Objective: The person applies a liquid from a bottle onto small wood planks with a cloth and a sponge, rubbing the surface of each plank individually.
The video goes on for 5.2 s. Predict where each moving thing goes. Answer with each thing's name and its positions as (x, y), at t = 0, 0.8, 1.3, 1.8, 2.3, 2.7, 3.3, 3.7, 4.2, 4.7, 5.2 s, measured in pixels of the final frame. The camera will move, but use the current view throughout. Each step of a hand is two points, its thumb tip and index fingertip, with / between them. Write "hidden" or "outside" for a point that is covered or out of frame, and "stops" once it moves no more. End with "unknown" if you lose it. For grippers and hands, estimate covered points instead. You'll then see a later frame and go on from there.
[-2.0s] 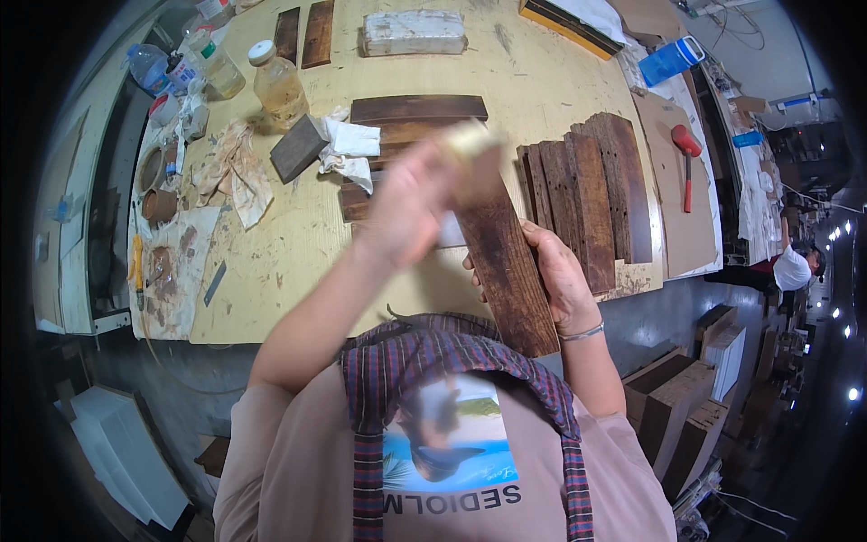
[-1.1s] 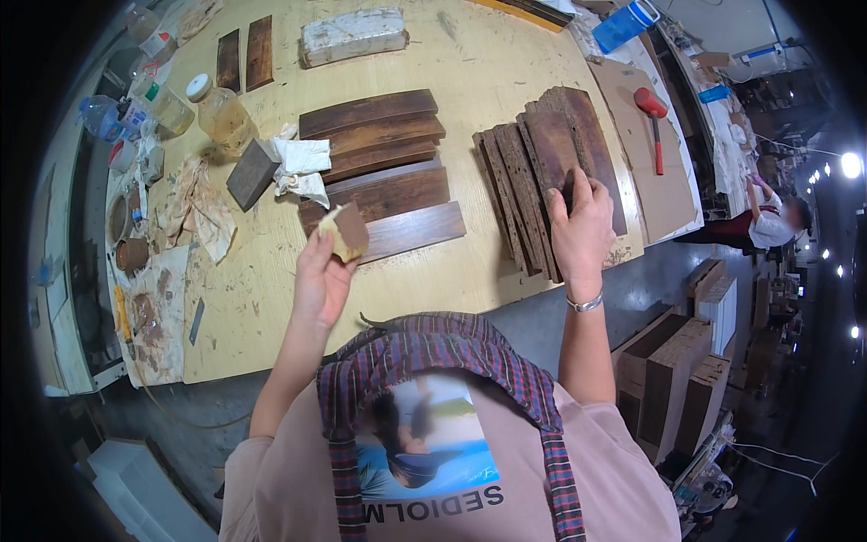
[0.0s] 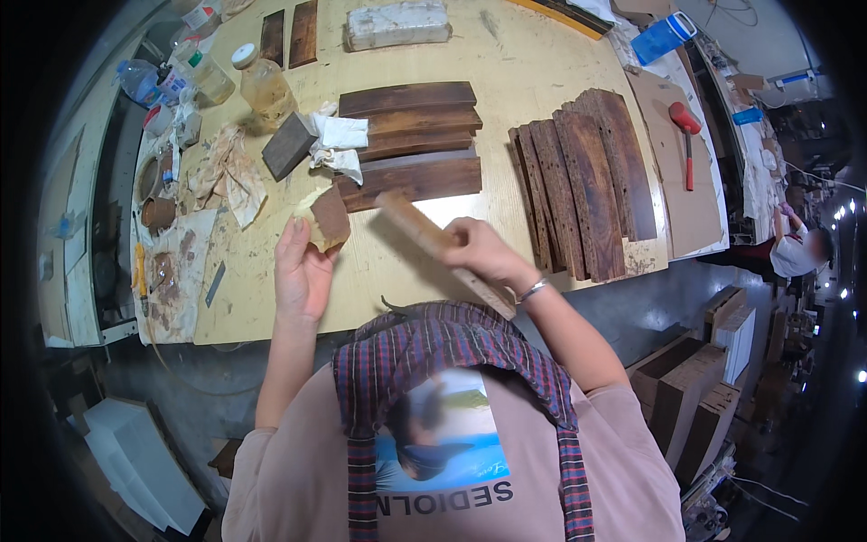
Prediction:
yellow sponge with brown pad: (325, 218) (451, 248) (372, 141) (359, 156) (381, 218) (346, 189) (405, 242) (405, 243) (468, 267) (472, 254) (351, 119)
orange-brown grained wood plank: (444, 253) (459, 221) (456, 231) (493, 186) (500, 175) (487, 173) (502, 173) (497, 170) (478, 178) (437, 205) (449, 232)
left hand: (299, 223)/(313, 202) (433, 254)/(461, 230) (370, 163)/(374, 116) (364, 177)/(353, 132) (390, 244)/(394, 205) (355, 213)/(337, 167) (418, 265)/(416, 218) (404, 264)/(416, 224) (444, 286)/(478, 250) (462, 278)/(487, 249) (353, 140)/(346, 97)
right hand: (439, 260)/(444, 242) (461, 205)/(446, 184) (472, 239)/(470, 199) (498, 188)/(512, 174) (517, 160)/(528, 158) (520, 150)/(509, 147) (539, 131)/(484, 134) (535, 131)/(482, 129) (513, 137)/(457, 141) (454, 161)/(406, 187) (462, 196)/(402, 219)

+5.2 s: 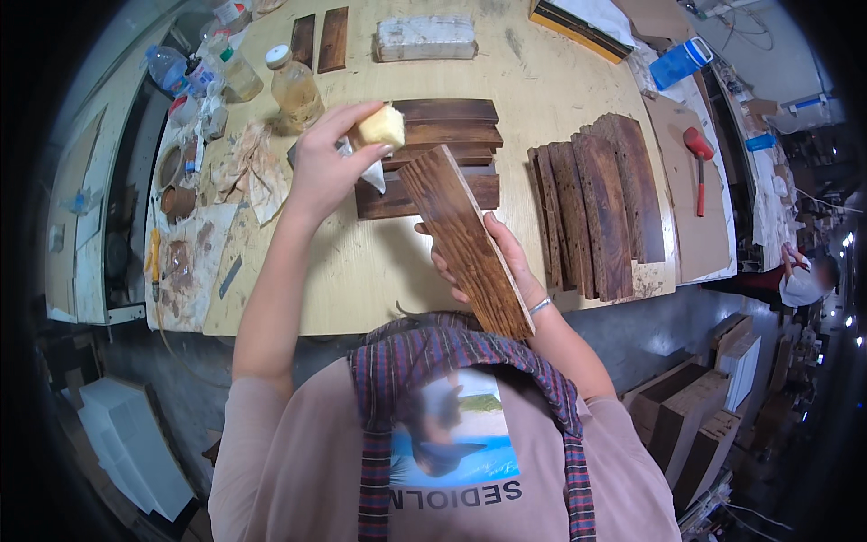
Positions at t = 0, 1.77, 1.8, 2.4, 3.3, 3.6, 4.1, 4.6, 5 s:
yellow sponge with brown pad: (381, 129) (412, 156) (431, 180) (449, 239) (401, 135) (407, 144) (409, 148) (406, 176) (449, 160)
orange-brown grained wood plank: (467, 244) (607, 214) stops
dark reddish-brown wood plank: (406, 198) (472, 228) (473, 226) (505, 159) (473, 222) (464, 228) (472, 227) (519, 209) (486, 245)
left hand: (382, 149)/(378, 107) (422, 195)/(433, 153) (424, 203)/(438, 160) (432, 256)/(452, 220) (400, 163)/(402, 114) (398, 157)/(415, 123) (402, 170)/(412, 123) (408, 198)/(404, 154) (452, 188)/(452, 131)
right hand: (482, 210)/(423, 229) (481, 225)/(467, 217) (481, 225)/(467, 215) (503, 160)/(510, 161) (489, 244)/(486, 227) (479, 253)/(479, 238) (489, 262)/(490, 248) (532, 208)/(481, 202) (508, 236)/(452, 248)

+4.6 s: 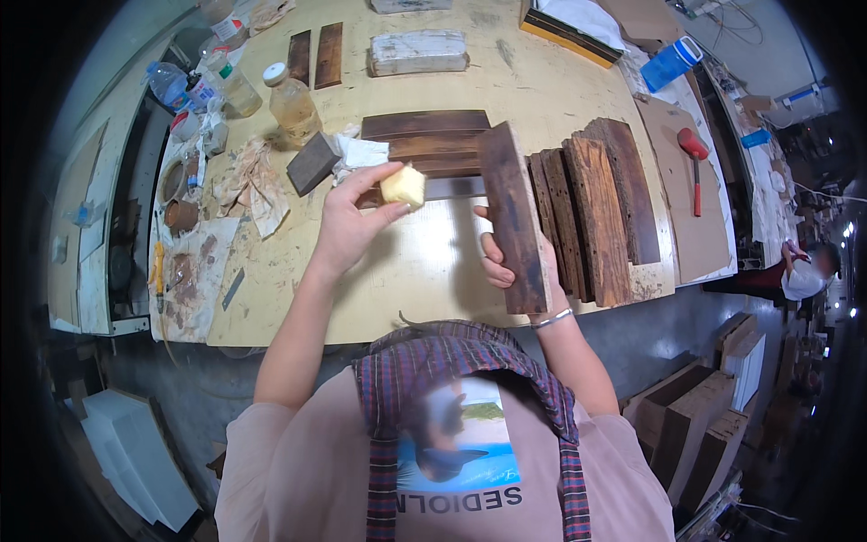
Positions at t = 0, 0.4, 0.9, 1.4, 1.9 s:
yellow sponge with brown pad: (402, 187) (443, 170) (410, 193) (438, 196) (438, 198)
dark reddish-brown wood plank: (515, 217) (482, 253) (486, 224) (468, 243) (474, 203)
left hand: (405, 209)/(400, 166) (447, 198)/(444, 142) (404, 215)/(409, 171) (420, 208)/(447, 175) (429, 219)/(437, 176)
right hand: (527, 216)/(477, 212) (503, 243)/(449, 256) (510, 215)/(460, 224) (478, 210)/(440, 235) (503, 186)/(453, 196)

